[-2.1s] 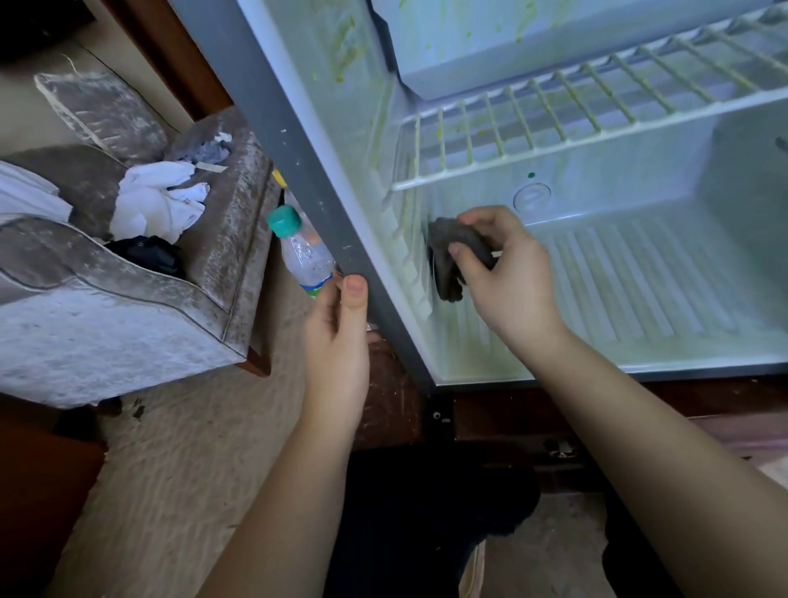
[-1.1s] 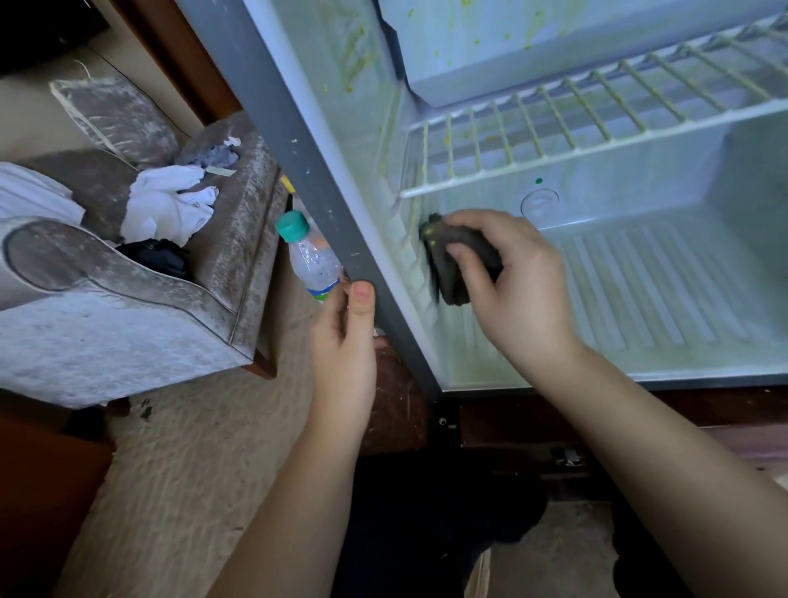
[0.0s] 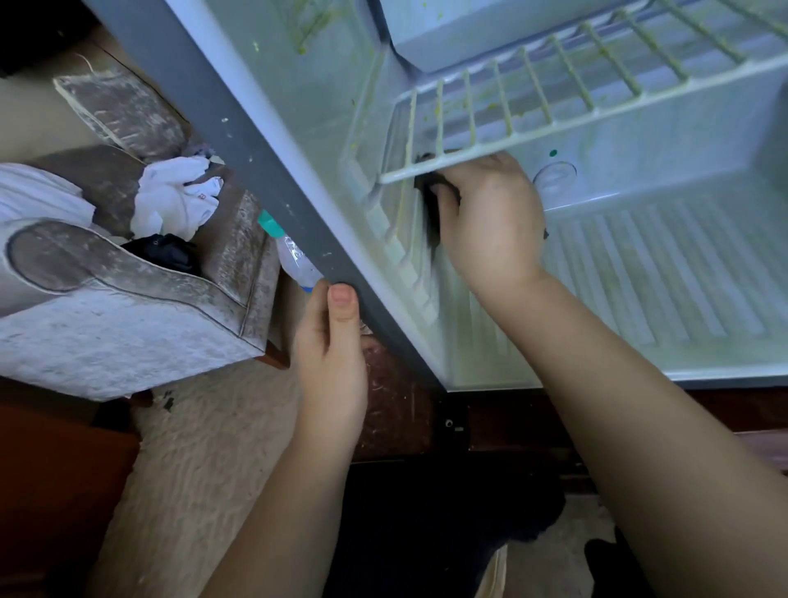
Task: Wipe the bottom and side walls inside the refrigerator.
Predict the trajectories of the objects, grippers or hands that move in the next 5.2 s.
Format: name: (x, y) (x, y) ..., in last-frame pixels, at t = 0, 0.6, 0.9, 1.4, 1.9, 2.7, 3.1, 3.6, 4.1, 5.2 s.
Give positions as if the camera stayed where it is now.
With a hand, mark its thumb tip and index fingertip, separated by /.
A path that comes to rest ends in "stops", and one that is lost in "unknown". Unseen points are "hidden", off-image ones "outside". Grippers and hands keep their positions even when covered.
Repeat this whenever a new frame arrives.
dark gray cleaning cloth: (433, 197) (455, 278) (436, 207) (450, 291) (444, 216) (436, 176) (428, 238) (438, 217) (433, 302) (421, 271)
left hand: (343, 271)/(374, 257) (340, 280)/(372, 273) (341, 276)/(371, 268) (340, 273)/(392, 270) (335, 263)/(393, 276) (336, 268)/(390, 289) (340, 274)/(383, 291) (344, 275)/(378, 290) (347, 277)/(379, 287) (343, 283)/(376, 284)
right hand: (446, 186)/(426, 173) (460, 254)/(442, 243) (438, 192)/(420, 168) (443, 287)/(425, 256) (441, 202)/(431, 187) (432, 140)/(412, 139) (422, 212)/(407, 198) (438, 184)/(426, 167) (430, 262)/(416, 244) (422, 248)/(437, 240)

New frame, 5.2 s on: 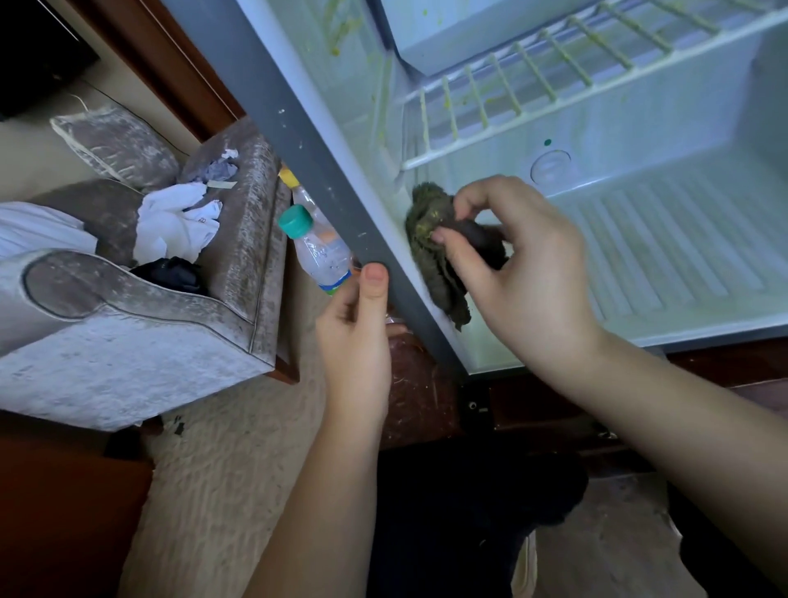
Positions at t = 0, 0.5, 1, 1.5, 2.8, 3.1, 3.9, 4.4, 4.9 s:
dark gray cleaning cloth: (443, 249) (477, 260) (455, 258) (451, 200) (466, 243) (492, 242) (429, 231) (421, 226) (375, 296)
left hand: (372, 266)/(396, 271) (369, 260)/(393, 272) (366, 262)/(393, 266) (368, 260)/(397, 262) (366, 262)/(390, 270) (369, 262)/(399, 264) (372, 261)/(395, 267) (374, 254)/(406, 256) (370, 298)/(383, 296)
right hand: (442, 228)/(456, 219) (477, 266)/(478, 228) (464, 289)/(473, 273) (455, 197)/(450, 164) (472, 240)/(464, 228) (495, 237)/(497, 209) (438, 244)/(421, 192) (431, 238)/(412, 192) (394, 306)/(372, 268)

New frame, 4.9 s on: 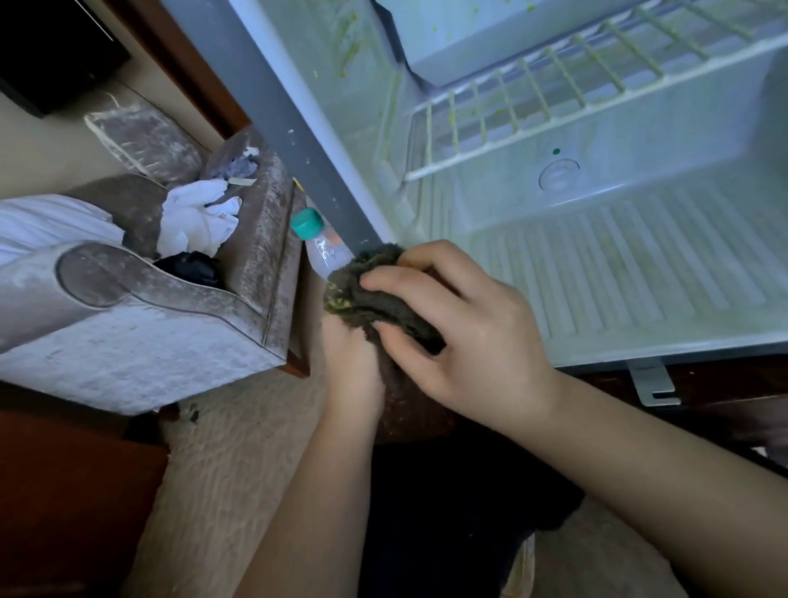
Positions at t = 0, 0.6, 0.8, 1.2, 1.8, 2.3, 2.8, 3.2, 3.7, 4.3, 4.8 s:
dark gray cleaning cloth: (376, 300) (456, 300) (491, 284) (445, 195) (460, 269) (452, 210) (480, 321) (515, 333) (470, 368) (572, 311) (734, 244)
left hand: (375, 299)/(387, 298) (374, 266)/(398, 267) (380, 257)/(362, 239) (389, 243)/(375, 252) (390, 249)/(378, 250) (412, 256)/(378, 248) (413, 261)/(381, 258) (422, 303)/(402, 297) (408, 307)/(396, 302) (506, 324)/(486, 337) (664, 359)/(629, 259)
right hand: (393, 309)/(373, 273) (466, 306)/(448, 275) (502, 285)/(490, 248) (459, 204)/(441, 153) (476, 280)/(445, 232) (473, 223)/(451, 176) (485, 326)/(466, 288) (520, 343)/(504, 299) (498, 373)/(466, 346) (602, 330)/(570, 295) (758, 275)/(751, 202)

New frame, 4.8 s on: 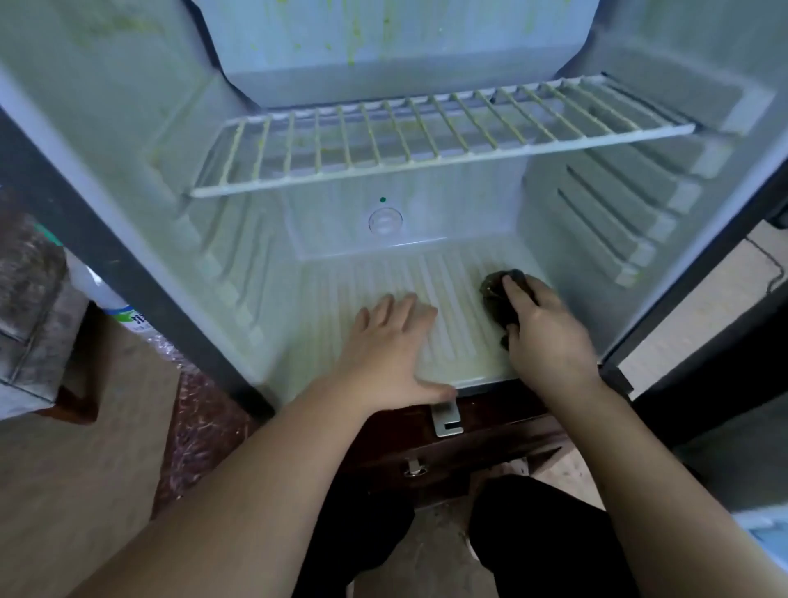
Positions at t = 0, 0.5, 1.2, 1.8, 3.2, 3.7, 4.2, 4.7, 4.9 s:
dark gray cleaning cloth: (502, 298) (500, 167) (466, 199) (446, 232) (409, 238) (384, 207) (362, 203) (312, 213) (383, 184)
left hand: (454, 393)/(434, 303) (440, 315)/(409, 278) (413, 309)/(385, 288) (413, 310)/(380, 289) (402, 314)/(378, 292) (395, 314)/(372, 292) (387, 313)/(354, 296) (371, 316)/(352, 291) (385, 313)/(353, 291)
right hand: (515, 324)/(513, 268) (510, 168)/(511, 129) (481, 214)/(470, 192) (469, 234)/(449, 216) (425, 237)/(407, 226) (394, 202)/(384, 182) (369, 197)/(358, 175) (315, 217)/(301, 199) (385, 178)/(387, 160)

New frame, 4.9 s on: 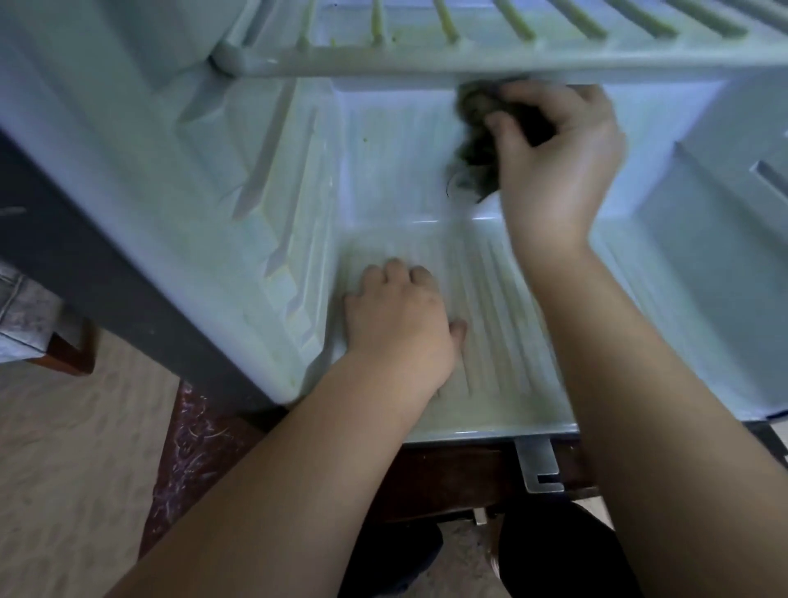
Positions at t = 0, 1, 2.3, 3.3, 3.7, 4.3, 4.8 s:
dark gray cleaning cloth: (490, 129) (448, 221) (430, 220) (365, 390) (402, 231) (380, 417) (615, 376)
left hand: (463, 312)/(417, 276) (224, 312)/(34, 221) (230, 276)/(149, 219) (220, 290)/(167, 222) (178, 277)/(149, 211) (213, 281)/(170, 239) (161, 325)/(59, 283)
right hand: (498, 120)/(503, 93) (456, 234)/(453, 187) (437, 223)/(431, 212) (382, 386)/(330, 384) (404, 247)/(399, 202) (385, 480)/(357, 432) (609, 415)/(611, 367)

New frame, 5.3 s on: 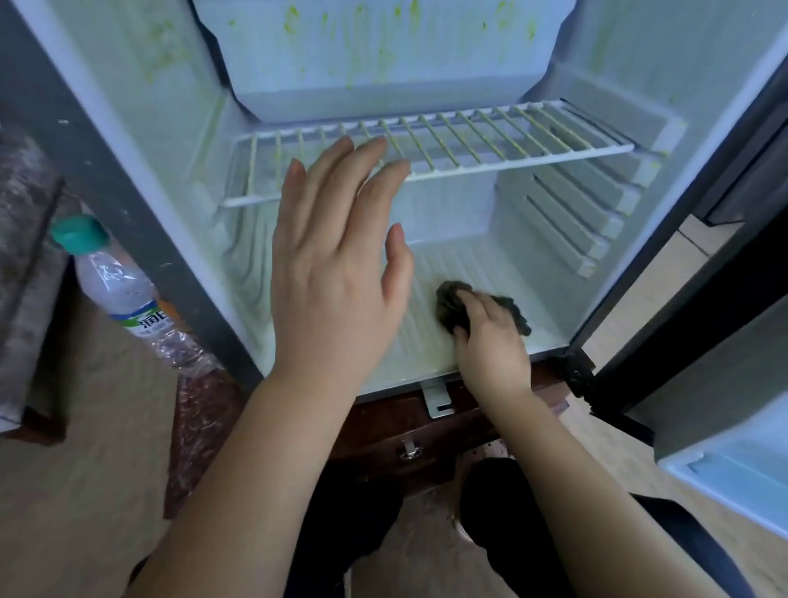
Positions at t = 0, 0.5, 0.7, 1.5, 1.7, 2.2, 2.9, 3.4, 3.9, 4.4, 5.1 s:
dark gray cleaning cloth: (465, 308) (458, 243) (475, 237) (499, 269) (476, 277) (511, 287) (492, 241) (518, 227) (531, 231) (550, 250) (559, 278)
left hand: (377, 226)/(385, 171) (377, 202)/(393, 169) (372, 211)/(393, 165) (380, 230)/(396, 171) (405, 232)/(427, 210) (498, 282)/(499, 269) (494, 221)/(486, 216) (518, 201)/(517, 192) (531, 225)/(525, 205) (545, 250)/(549, 239) (557, 262)/(561, 254)
right hand: (462, 327)/(464, 287) (442, 256)/(442, 240) (477, 241)/(481, 232) (500, 277)/(502, 266) (492, 286)/(482, 263) (516, 284)/(520, 267) (576, 283)/(666, 238) (571, 285)/(665, 240) (580, 284)/(659, 240) (592, 277)/(664, 240) (620, 283)/(661, 239)

